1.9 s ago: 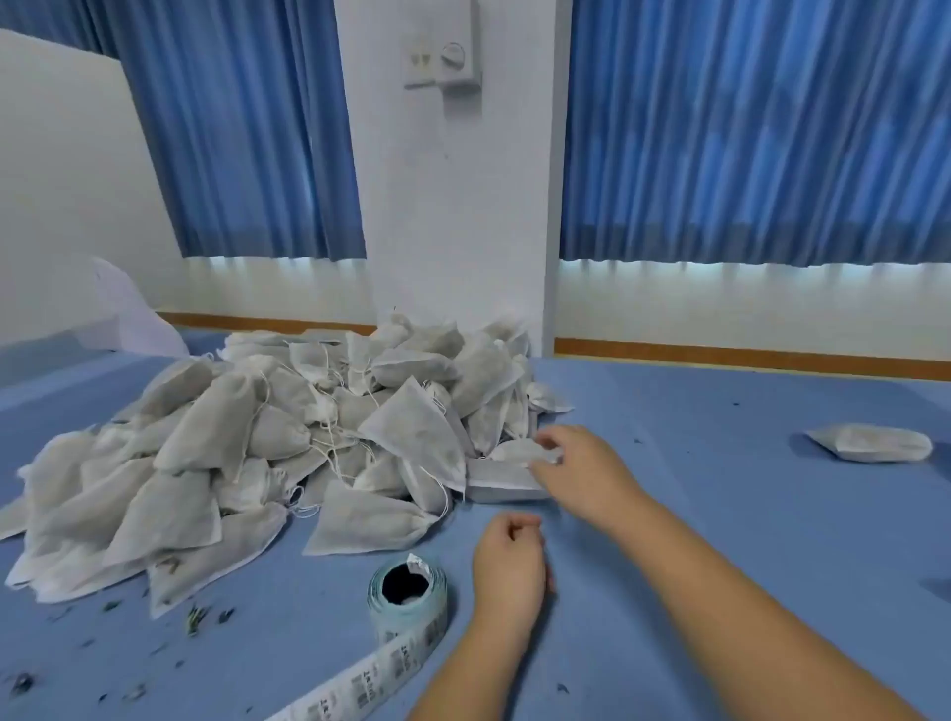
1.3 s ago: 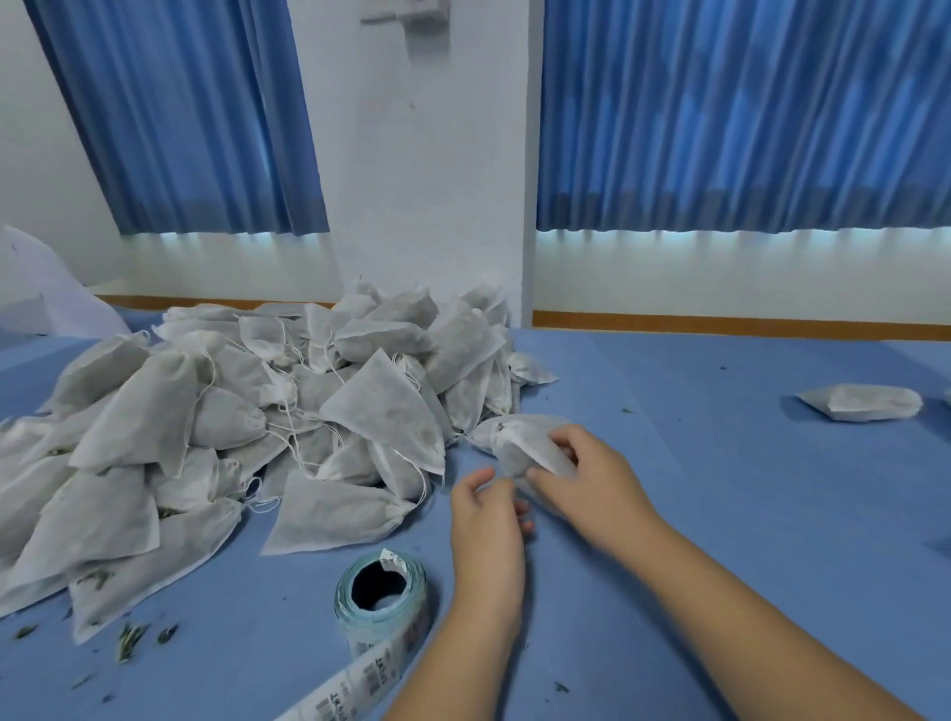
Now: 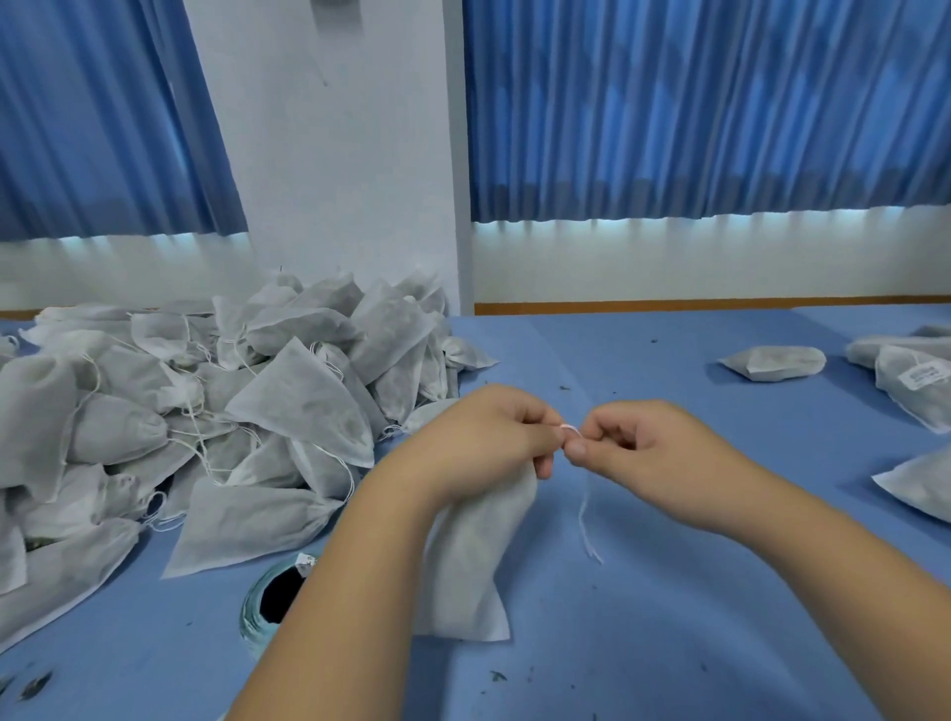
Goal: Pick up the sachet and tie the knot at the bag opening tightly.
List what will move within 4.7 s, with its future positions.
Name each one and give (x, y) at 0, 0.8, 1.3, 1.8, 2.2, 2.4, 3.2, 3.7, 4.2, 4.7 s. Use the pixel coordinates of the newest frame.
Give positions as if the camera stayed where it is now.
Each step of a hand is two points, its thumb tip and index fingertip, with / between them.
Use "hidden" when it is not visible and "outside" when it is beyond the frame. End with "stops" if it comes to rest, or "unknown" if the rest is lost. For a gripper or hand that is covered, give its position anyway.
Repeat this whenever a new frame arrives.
white drawstring sachet: (473, 553) (523, 512) (529, 557) (546, 556) (530, 552) (547, 544) (553, 515) (536, 513) (541, 532) (541, 538)
left hand: (570, 429)/(566, 467) (591, 373)/(610, 410) (599, 401)/(595, 431) (586, 386)/(579, 411) (598, 409)/(589, 439) (613, 414)/(603, 441) (597, 386)/(582, 415) (604, 383)/(585, 408) (593, 410)/(592, 447) (595, 420)/(588, 444)
right hand: (560, 440)/(588, 467) (593, 400)/(607, 432) (604, 391)/(616, 402) (591, 385)/(592, 409) (606, 434)/(603, 433) (613, 428)/(613, 440) (591, 399)/(610, 390) (600, 390)/(604, 418) (597, 425)/(595, 445) (590, 413)/(594, 437)

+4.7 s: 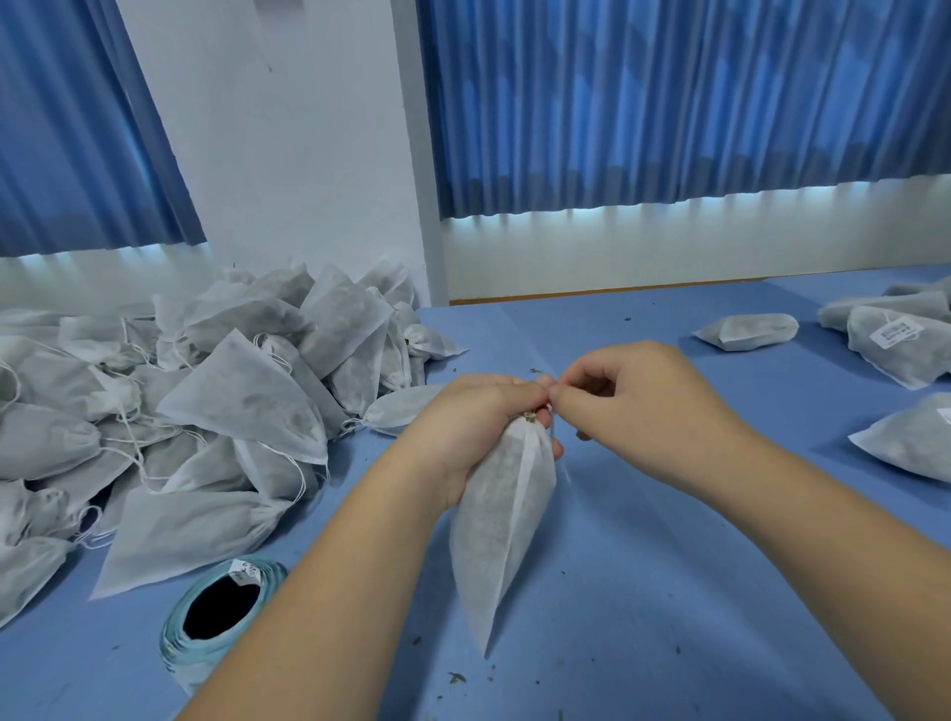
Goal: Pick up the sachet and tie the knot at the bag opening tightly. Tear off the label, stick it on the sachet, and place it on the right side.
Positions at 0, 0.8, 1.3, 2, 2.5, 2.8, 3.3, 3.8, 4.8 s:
white drawstring sachet: (501, 523) (470, 532) (470, 530) (490, 510) (486, 507) (452, 470) (248, 457) (226, 513) (158, 664)
blue roll of barcode labels: (218, 617) (218, 617) (218, 617) (218, 617) (218, 617) (218, 617) (205, 634) (369, 495) (344, 506)
left hand: (554, 393)/(546, 418) (549, 398)/(527, 431) (545, 394)/(530, 414) (476, 427)/(482, 455) (496, 441)/(520, 457) (443, 437)/(455, 432) (231, 415)/(220, 414) (239, 471)/(235, 476) (179, 646)/(229, 632)
right hand: (547, 385)/(552, 411) (567, 367)/(581, 370) (590, 358)/(601, 368) (512, 419)/(520, 435) (492, 475)/(479, 480) (505, 434)/(478, 426) (241, 692)/(189, 634) (397, 501)/(377, 470) (237, 673)/(260, 659)

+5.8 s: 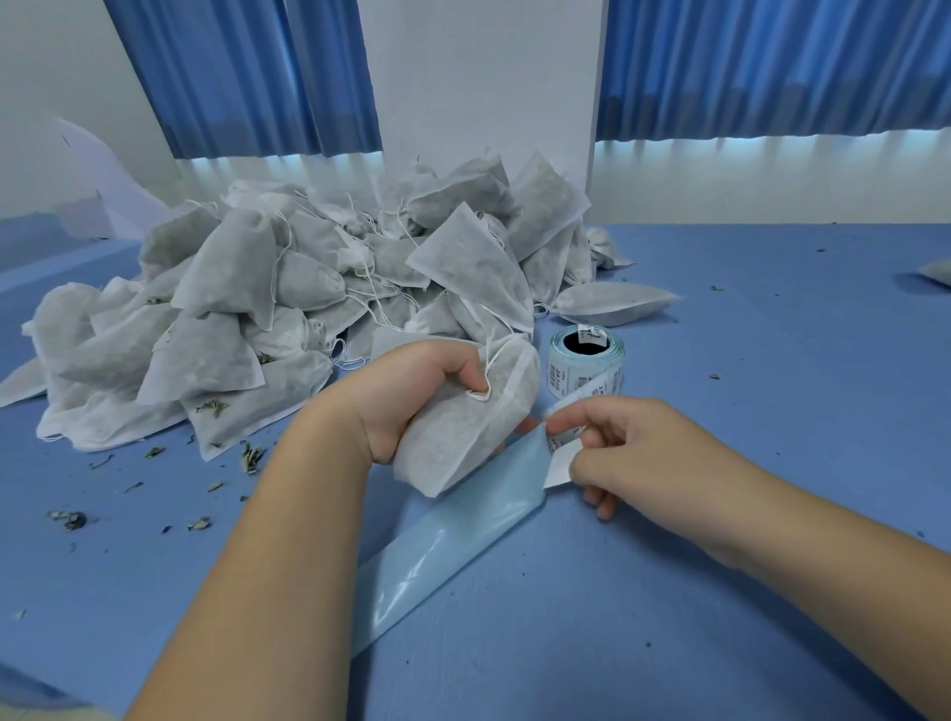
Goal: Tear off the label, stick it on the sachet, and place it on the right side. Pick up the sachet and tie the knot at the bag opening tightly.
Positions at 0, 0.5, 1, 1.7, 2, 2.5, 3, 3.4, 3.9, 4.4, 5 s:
white drawstring sachet: (468, 421) (488, 382) (726, 414) (739, 456) (759, 455) (769, 397) (886, 365) outside outside stops
white barcode label: (563, 464) (621, 425) (797, 282) (701, 379) (697, 399) (717, 371) (785, 330) outside outside stops
white drawstring sachet: (474, 265) (474, 265) (474, 265) (474, 265) (474, 265) (474, 265) (474, 265) (474, 265) (474, 265) (474, 265) (494, 259)
left hand: (485, 396)/(519, 395) (495, 357)/(530, 341) (701, 379)/(737, 365) (701, 429)/(737, 409) (698, 419)/(747, 404) (730, 348)/(737, 352) (781, 318)/(786, 335) (896, 308)/(897, 316) (828, 317)/(862, 311) (574, 268)/(582, 271) (477, 252)/(473, 270)
right hand: (576, 465)/(537, 436) (646, 427)/(571, 406) (794, 309)/(767, 292) (744, 390)/(706, 387) (737, 415)/(695, 404) (709, 396)/(705, 368) (812, 306)/(755, 350) outside (928, 316)/(925, 314) (674, 341)/(671, 343) (681, 347)/(672, 350)

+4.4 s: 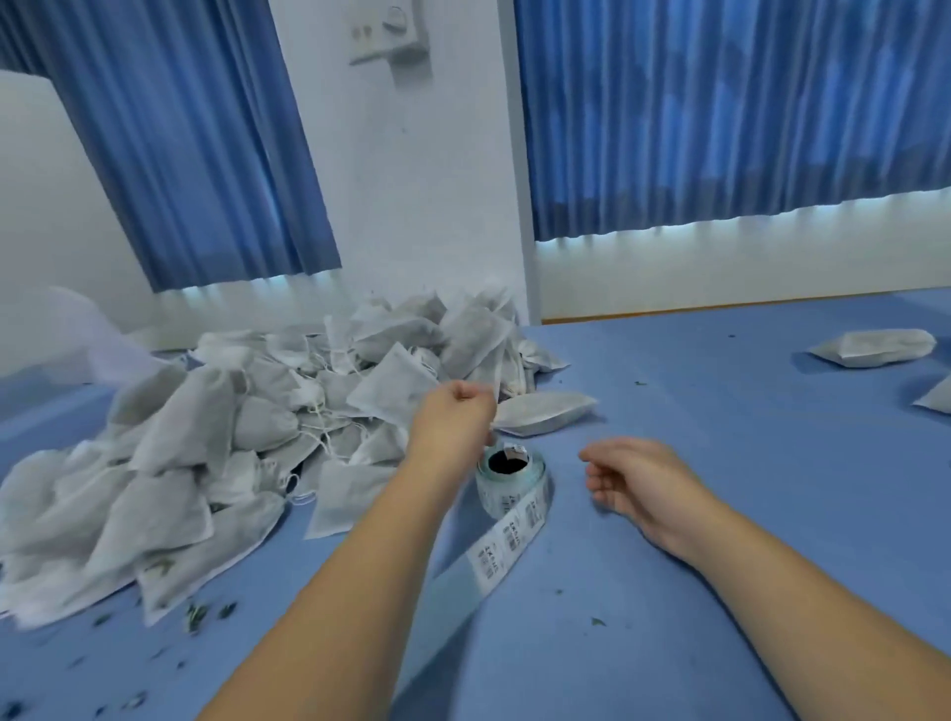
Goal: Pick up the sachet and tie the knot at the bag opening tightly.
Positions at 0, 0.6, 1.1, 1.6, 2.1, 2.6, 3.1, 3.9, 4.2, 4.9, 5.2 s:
white drawstring sachet: (394, 387) (422, 391) (482, 334) (553, 390) (640, 544) (583, 594) (585, 613) (564, 627) (594, 596) (614, 599) (613, 606)
left hand: (485, 397)/(491, 400) (407, 386)/(403, 404) (447, 326)/(455, 335) (539, 412)/(555, 420) (699, 486)/(655, 399) (641, 476)/(647, 506) (631, 455)/(642, 501) (649, 470)/(662, 506) (613, 457)/(607, 482) (610, 463)/(609, 499) (616, 464)/(615, 501)
right hand: (583, 451)/(580, 453) (590, 455)/(582, 460) (571, 410)/(575, 383) (616, 406)/(609, 413) (630, 463)/(639, 476) (668, 480)/(660, 494) (622, 442)/(635, 454) (634, 435)/(634, 454) (623, 430)/(628, 447) (614, 458)/(614, 470) (625, 476)/(614, 480)

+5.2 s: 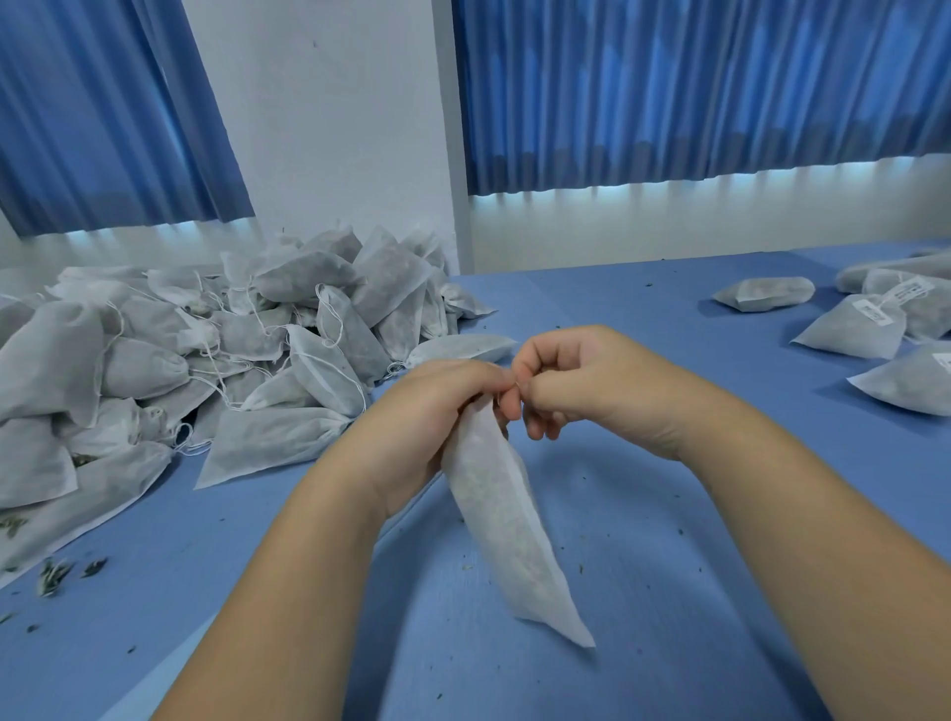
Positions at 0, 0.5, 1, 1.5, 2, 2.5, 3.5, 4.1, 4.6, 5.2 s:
white drawstring sachet: (505, 523) (448, 527) (450, 508) (456, 509) (460, 508) (454, 522) (457, 508) (450, 518) (452, 520) (447, 525)
left hand: (513, 385)/(509, 421) (533, 380)/(529, 409) (517, 363)/(508, 399) (504, 356)/(495, 395) (501, 354)/(488, 393) (509, 376)/(491, 402) (494, 357)/(486, 388) (496, 358)/(497, 396) (497, 360)/(500, 405) (499, 361)/(504, 405)
right hand: (525, 400)/(513, 403) (531, 399)/(517, 402) (519, 389)/(511, 387) (512, 379)/(512, 363) (502, 382)/(510, 358) (519, 391)/(502, 398) (506, 382)/(510, 398) (506, 370)/(503, 381) (518, 370)/(515, 383) (515, 378)/(517, 389)

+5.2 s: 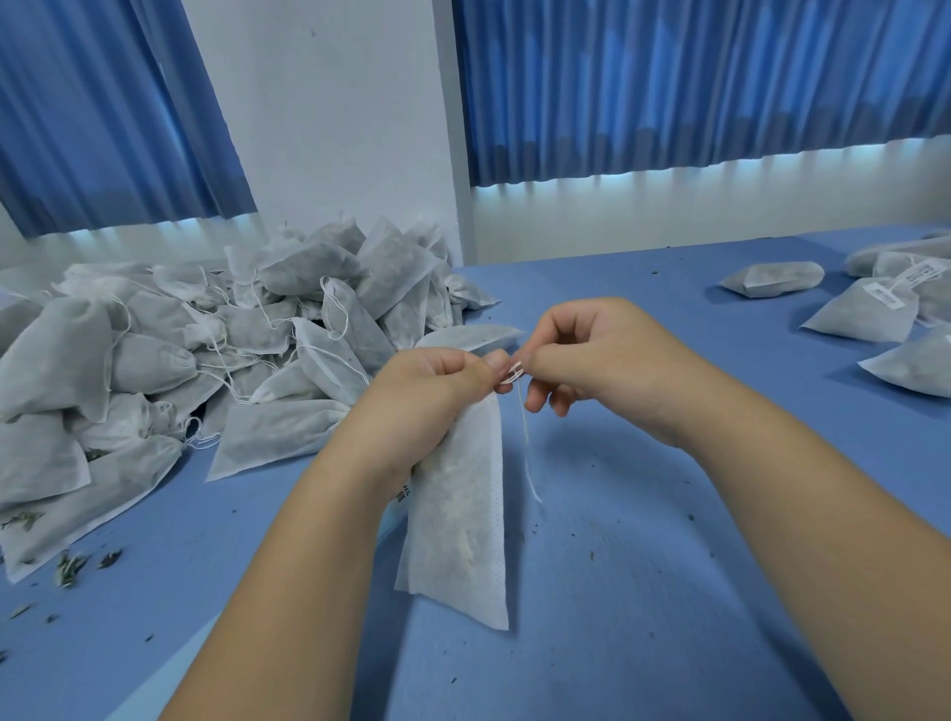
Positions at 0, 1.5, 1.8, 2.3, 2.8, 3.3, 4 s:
white drawstring sachet: (458, 513) (493, 496) (496, 489) (481, 493) (470, 498) (479, 493) (468, 492)
left hand: (507, 349)/(513, 393) (498, 348)/(514, 374) (496, 338)/(518, 361) (515, 342)/(516, 380) (511, 343)/(512, 377) (507, 341)/(513, 380) (505, 358)/(494, 393)
right hand: (524, 366)/(525, 377) (514, 371)/(512, 378) (506, 357)/(510, 376) (524, 354)/(530, 373) (538, 340)/(552, 346) (554, 306)/(567, 317) (573, 331)/(582, 335)

